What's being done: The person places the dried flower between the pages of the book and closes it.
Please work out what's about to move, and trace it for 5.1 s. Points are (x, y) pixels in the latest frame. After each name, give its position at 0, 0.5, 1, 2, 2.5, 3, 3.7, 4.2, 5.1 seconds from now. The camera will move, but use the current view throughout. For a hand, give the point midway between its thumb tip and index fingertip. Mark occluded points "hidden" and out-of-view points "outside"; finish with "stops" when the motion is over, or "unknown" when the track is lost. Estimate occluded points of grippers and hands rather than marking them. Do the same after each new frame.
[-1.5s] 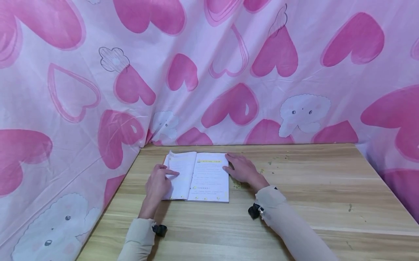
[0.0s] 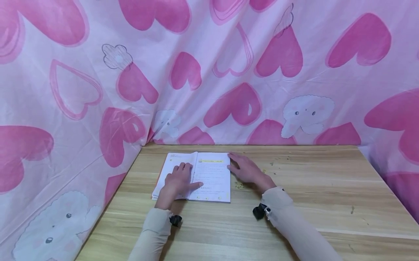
branched yellow dried flower sprig: (241, 186) (241, 186) (241, 186) (241, 186) (241, 186) (241, 186) (240, 186) (239, 184) (222, 170)
right hand: (229, 160) (242, 171) (252, 188) (254, 187) (253, 187) (253, 187) (251, 187) (252, 187) (234, 174)

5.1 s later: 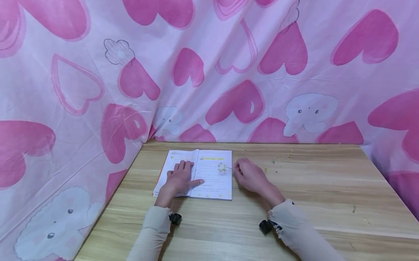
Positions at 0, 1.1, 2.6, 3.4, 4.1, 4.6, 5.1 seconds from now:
branched yellow dried flower sprig: (224, 168) (211, 168) (211, 168) (211, 168) hidden hidden hidden
left hand: (198, 173) (198, 173) (227, 186) (234, 186) (216, 170) (196, 166) (180, 167)
right hand: (236, 172) (226, 164) unknown

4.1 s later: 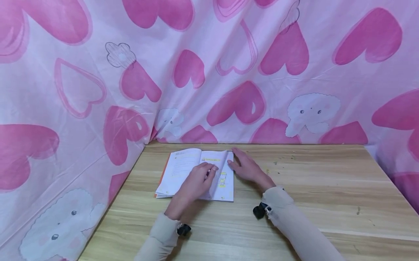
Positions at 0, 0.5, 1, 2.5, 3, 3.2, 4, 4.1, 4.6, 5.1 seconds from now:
thin single-stem dried flower: (268, 173) (268, 173) (268, 173) (268, 173) (268, 173) (268, 173) (268, 173) (268, 173) (261, 175) (255, 170)
left hand: (218, 171) (197, 167) (182, 168) (196, 176) stops
right hand: (231, 155) (229, 159) (230, 159) (230, 160) (240, 164) (247, 167) (269, 180) (269, 179) (274, 182) (268, 175)

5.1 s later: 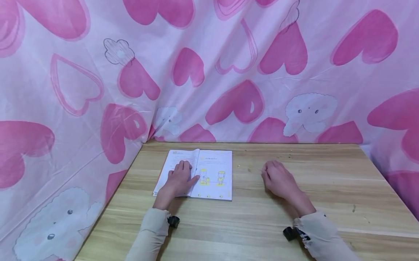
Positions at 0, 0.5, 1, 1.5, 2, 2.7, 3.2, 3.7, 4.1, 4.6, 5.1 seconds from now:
book with orange cover: (196, 175) (196, 175) (196, 175) (196, 175) (196, 175) (196, 175) (196, 174) (199, 173) (204, 172) (207, 172) (212, 173)
thin single-stem dried flower: (254, 169) (229, 166) (215, 163) (210, 163) (211, 167) stops
left hand: (195, 174) (194, 174) (195, 174) (194, 174) (195, 174) (194, 174) (172, 176) (174, 168) (181, 162) (192, 158) (202, 159)
right hand: (266, 174) (240, 172) (224, 173) (218, 171) (222, 163) (229, 158) (229, 158) unknown

